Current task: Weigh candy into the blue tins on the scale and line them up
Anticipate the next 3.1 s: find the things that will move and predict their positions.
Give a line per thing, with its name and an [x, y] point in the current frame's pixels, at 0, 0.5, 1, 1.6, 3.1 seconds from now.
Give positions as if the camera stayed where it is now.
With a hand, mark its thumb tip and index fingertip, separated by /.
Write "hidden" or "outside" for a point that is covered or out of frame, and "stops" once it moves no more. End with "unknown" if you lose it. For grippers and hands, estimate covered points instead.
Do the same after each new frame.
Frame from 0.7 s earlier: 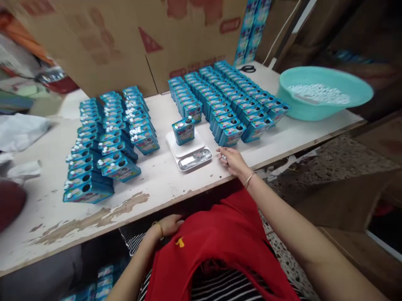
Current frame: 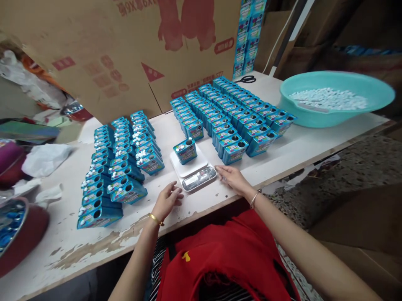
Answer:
left hand: [182, 189]/[179, 183] [169, 190]/[167, 186] [176, 173]/[174, 157] [169, 168]/[166, 155] [159, 183]/[160, 176]
right hand: [216, 168]/[213, 169] [205, 177]/[202, 181] [180, 157]/[174, 152] [177, 153]/[178, 155] [174, 153]/[172, 155]

